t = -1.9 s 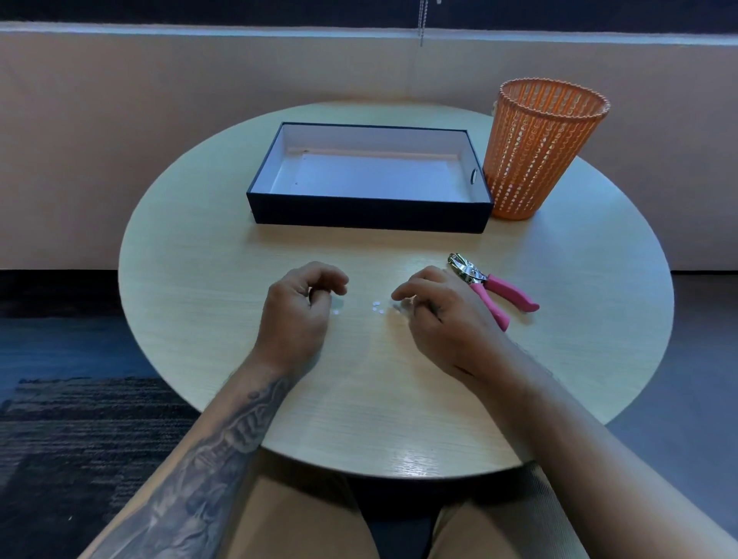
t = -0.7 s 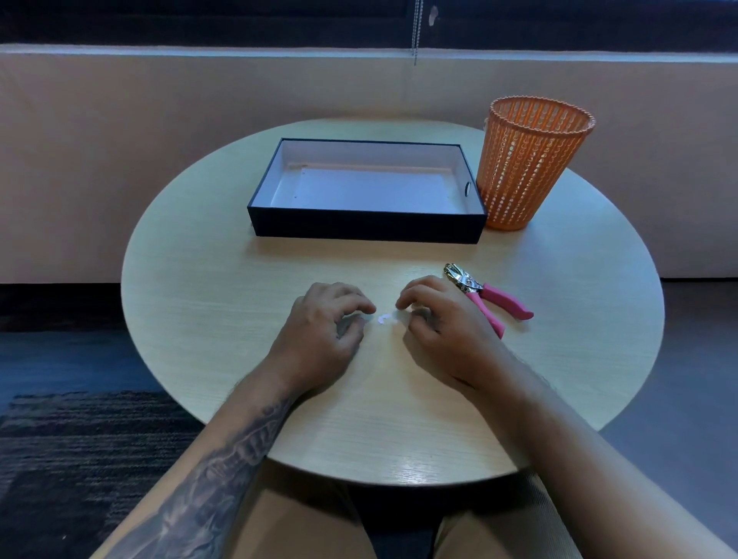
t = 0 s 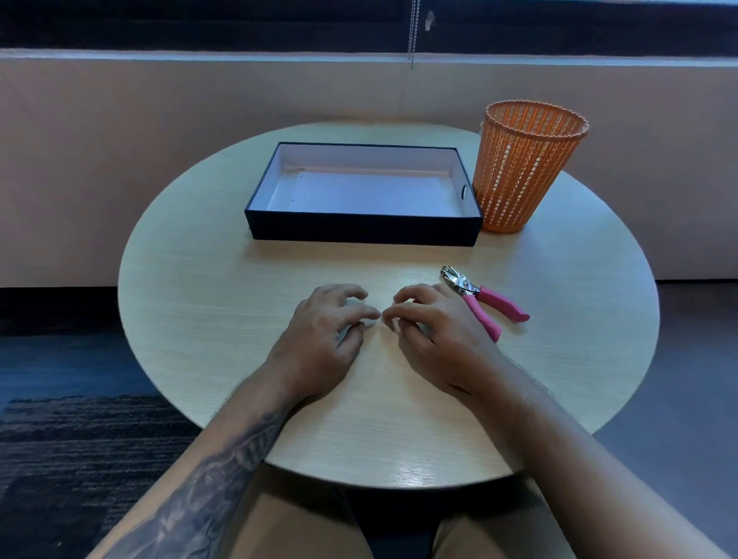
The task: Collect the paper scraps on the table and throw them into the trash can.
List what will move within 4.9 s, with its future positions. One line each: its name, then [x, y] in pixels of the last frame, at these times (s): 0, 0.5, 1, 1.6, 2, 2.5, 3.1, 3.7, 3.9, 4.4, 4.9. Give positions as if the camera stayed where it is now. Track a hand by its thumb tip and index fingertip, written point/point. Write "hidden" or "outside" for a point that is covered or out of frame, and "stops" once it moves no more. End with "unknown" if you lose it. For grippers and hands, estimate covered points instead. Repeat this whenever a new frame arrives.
left hand: [363, 323]/[379, 314] [369, 323]/[372, 307] [362, 319]/[369, 309] [439, 174]/[443, 167] [512, 124]/[517, 119] [520, 122]/[523, 121] [517, 121]/[521, 120] [517, 121]/[520, 120] [517, 122]/[520, 121] [507, 138]/[517, 104] [411, 232]/[418, 228]
right hand: [403, 317]/[383, 316] [379, 315]/[382, 316] [391, 309]/[395, 316] [500, 163]/[498, 171] [547, 102]/[546, 110] [541, 117]/[533, 125] [537, 118]/[530, 125] [540, 120]/[531, 111] [543, 118]/[531, 112] [545, 110]/[538, 102] [442, 231]/[433, 225]

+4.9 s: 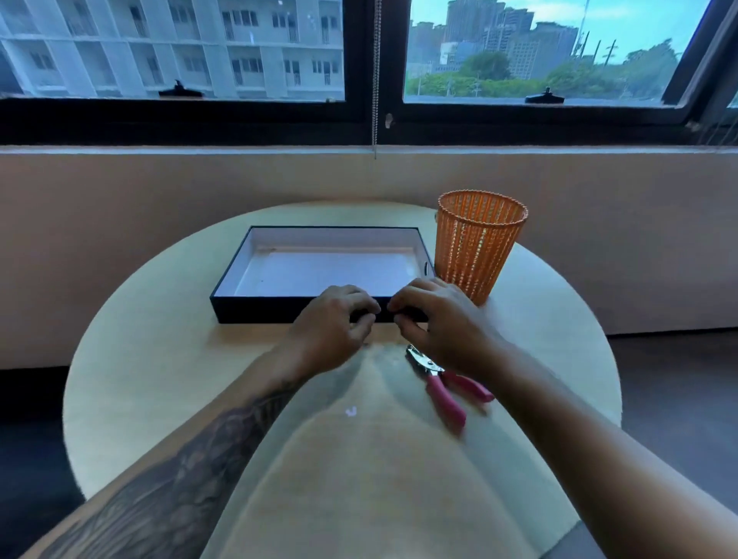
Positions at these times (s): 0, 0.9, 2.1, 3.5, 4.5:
bunch of small white paper scraps: [352, 411] hidden [378, 370] hidden hidden
left hand: [371, 317]/[378, 312] [333, 367]/[344, 365] [335, 365]/[344, 358] [452, 220]/[462, 216] [452, 218]/[463, 211]
right hand: [398, 318]/[390, 311] [344, 408]/[352, 413] [378, 367]/[378, 379] [485, 206]/[480, 211] [486, 211]/[481, 207]

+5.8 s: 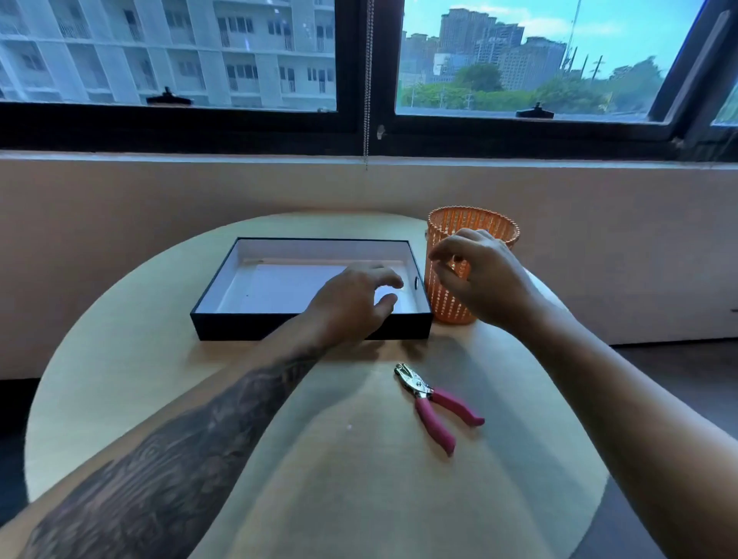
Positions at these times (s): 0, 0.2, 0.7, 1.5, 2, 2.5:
single tiny white paper scrap: hidden hidden hidden [368, 404] [382, 376] [474, 213]
left hand: [391, 295]/[399, 287] [355, 351]/[364, 350] [340, 377]/[350, 375] [343, 375]/[351, 372] [358, 337]/[372, 334] [441, 238]/[450, 212]
right hand: [438, 267]/[432, 259] [390, 353]/[386, 350] [347, 433]/[343, 432] [367, 412]/[366, 401] [384, 379]/[385, 380] [474, 215]/[473, 214]

